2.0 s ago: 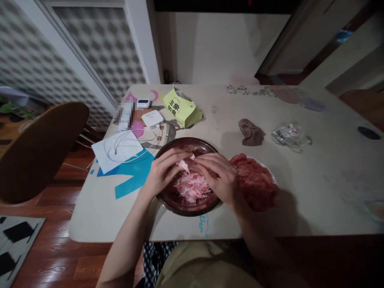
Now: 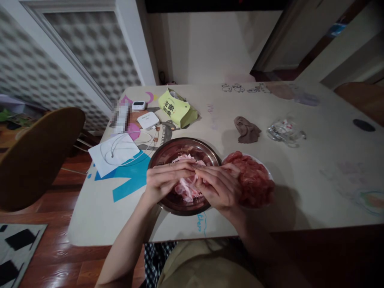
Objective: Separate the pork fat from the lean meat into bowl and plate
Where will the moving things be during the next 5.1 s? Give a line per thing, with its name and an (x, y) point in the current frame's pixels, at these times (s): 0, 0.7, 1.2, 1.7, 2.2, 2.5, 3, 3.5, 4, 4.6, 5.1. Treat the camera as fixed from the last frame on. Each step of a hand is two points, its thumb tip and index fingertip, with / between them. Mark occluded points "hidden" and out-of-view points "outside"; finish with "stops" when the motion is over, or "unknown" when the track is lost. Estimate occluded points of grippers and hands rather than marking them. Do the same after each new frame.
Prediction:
slice of raw pork with white fat: (188, 182) (184, 167) (188, 169) (188, 173) (191, 169) (192, 170) (190, 169) stops
left hand: (183, 178)/(194, 175) (181, 167)/(182, 160) (184, 165)/(186, 160) (184, 165)/(188, 156) (186, 170)/(192, 163) (189, 171)/(192, 163) (188, 170)/(190, 167) (189, 170)/(186, 164) (190, 170)/(191, 166) stops
right hand: (199, 174)/(192, 170) (195, 168)/(187, 167) (197, 166)/(194, 168) (194, 169)/(192, 168) (196, 167)/(193, 168) (196, 170)/(190, 165) (195, 171)/(188, 166) (196, 168)/(192, 167) stops

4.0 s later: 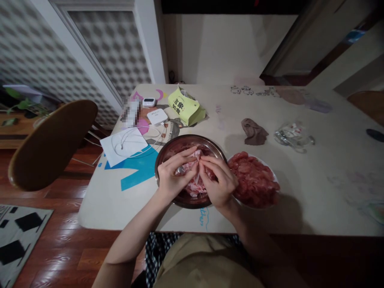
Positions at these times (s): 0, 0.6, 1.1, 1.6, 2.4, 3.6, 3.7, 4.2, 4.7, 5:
left hand: (197, 164)/(199, 161) (196, 164)/(198, 163) (195, 163)/(196, 162) (197, 163)/(196, 162) (192, 163)/(195, 162) (192, 164)/(196, 159) (193, 165)/(197, 160) (192, 166)/(194, 165) (191, 165)/(191, 165) (192, 166)/(195, 164)
right hand: (202, 165)/(198, 161) (201, 165)/(196, 161) (202, 162)/(198, 162) (202, 162)/(199, 161) (201, 163)/(197, 161) (199, 166)/(195, 160) (200, 167)/(195, 163) (199, 170)/(195, 169) (204, 167)/(201, 165) (201, 168)/(198, 158)

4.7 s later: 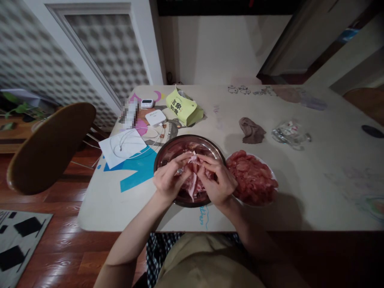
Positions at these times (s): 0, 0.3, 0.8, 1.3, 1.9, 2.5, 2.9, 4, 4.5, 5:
slice of raw pork with white fat: (194, 166) (195, 163) (198, 165) (196, 162) (194, 159) (196, 164) (195, 160) (199, 168) (202, 175) (204, 165)
left hand: (190, 164)/(189, 164) (190, 165)/(193, 163) (191, 167)/(196, 162) (182, 158)/(184, 155) (186, 163)/(192, 159) (195, 168)/(202, 157) (183, 160)/(190, 157) (181, 162)/(192, 160) (165, 149)/(170, 149) (184, 162)/(195, 151)
right hand: (202, 166)/(199, 164) (199, 167)/(196, 157) (203, 166)/(200, 166) (206, 166)/(206, 169) (197, 165)/(198, 150) (202, 165)/(198, 154) (199, 166)/(195, 156) (195, 169)/(189, 158) (195, 175)/(193, 165) (200, 166)/(203, 154)

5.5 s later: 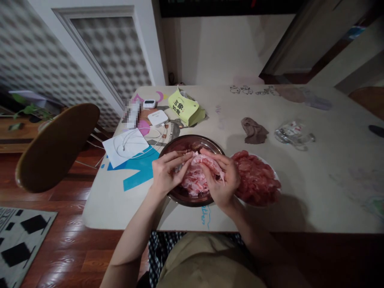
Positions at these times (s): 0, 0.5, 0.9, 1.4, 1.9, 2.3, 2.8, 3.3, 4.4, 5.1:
slice of raw pork with white fat: (206, 163) (205, 164) (203, 160) (200, 160) (200, 163) (197, 161) (196, 162) (200, 166) (202, 164) (196, 164)
left hand: (189, 161)/(194, 157) (196, 167)/(197, 148) (194, 163)/(197, 152) (195, 164)/(198, 151) (194, 164)/(200, 157) (191, 161)/(195, 150) (200, 172)/(200, 150) (197, 172)/(202, 158) (197, 171)/(205, 157) (193, 166)/(202, 148)
right hand: (201, 166)/(209, 155) (199, 168)/(206, 155) (204, 163)/(210, 150) (209, 163)/(206, 158) (212, 164)/(204, 166) (207, 165)/(202, 161) (202, 168)/(199, 162) (204, 168)/(202, 169) (205, 163)/(206, 164) (201, 165)/(201, 166)

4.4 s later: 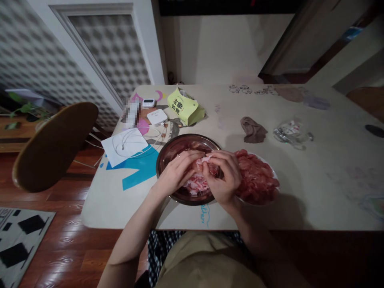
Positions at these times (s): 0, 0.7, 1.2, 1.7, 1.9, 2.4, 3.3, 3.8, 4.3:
slice of raw pork with white fat: (202, 162) (195, 163) (195, 166) (193, 165) (196, 164) (197, 163) (196, 162) (198, 162) (201, 158)
left hand: (197, 170)/(205, 156) (192, 165)/(202, 147) (190, 165)/(203, 152) (192, 165)/(199, 149) (194, 166)/(202, 154) (190, 164)/(198, 155) (199, 168)/(200, 152) (187, 167)/(199, 154) (184, 168)/(199, 160)
right hand: (205, 162)/(206, 163) (201, 164)/(200, 164) (198, 166)/(195, 165) (196, 165)/(197, 160) (199, 165)/(198, 166) (206, 164)/(202, 166) (210, 162)/(206, 162) (213, 159)/(208, 161) (215, 155)/(211, 157)

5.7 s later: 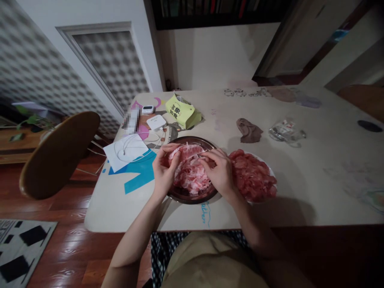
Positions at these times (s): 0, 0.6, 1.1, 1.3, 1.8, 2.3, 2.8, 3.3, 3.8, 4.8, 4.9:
slice of raw pork with white fat: (188, 152) (193, 153) (191, 157) (190, 156) (189, 155) (188, 157) (191, 156) (192, 154) (191, 154) (195, 157) (194, 157)
left hand: (179, 152)/(178, 151) (191, 159)/(191, 146) (190, 159)/(192, 149) (189, 159)/(190, 148) (190, 160)/(190, 150) (190, 160)/(188, 153) (191, 164)/(192, 153) (190, 168)/(198, 157) (189, 172)/(197, 161) (187, 166)/(192, 158) (190, 167)/(195, 159)
right hand: (200, 158)/(199, 158) (200, 159)/(197, 154) (196, 164)/(194, 159) (196, 165)/(191, 160) (196, 165)/(192, 162) (198, 165)/(193, 164) (200, 163)/(195, 161) stops

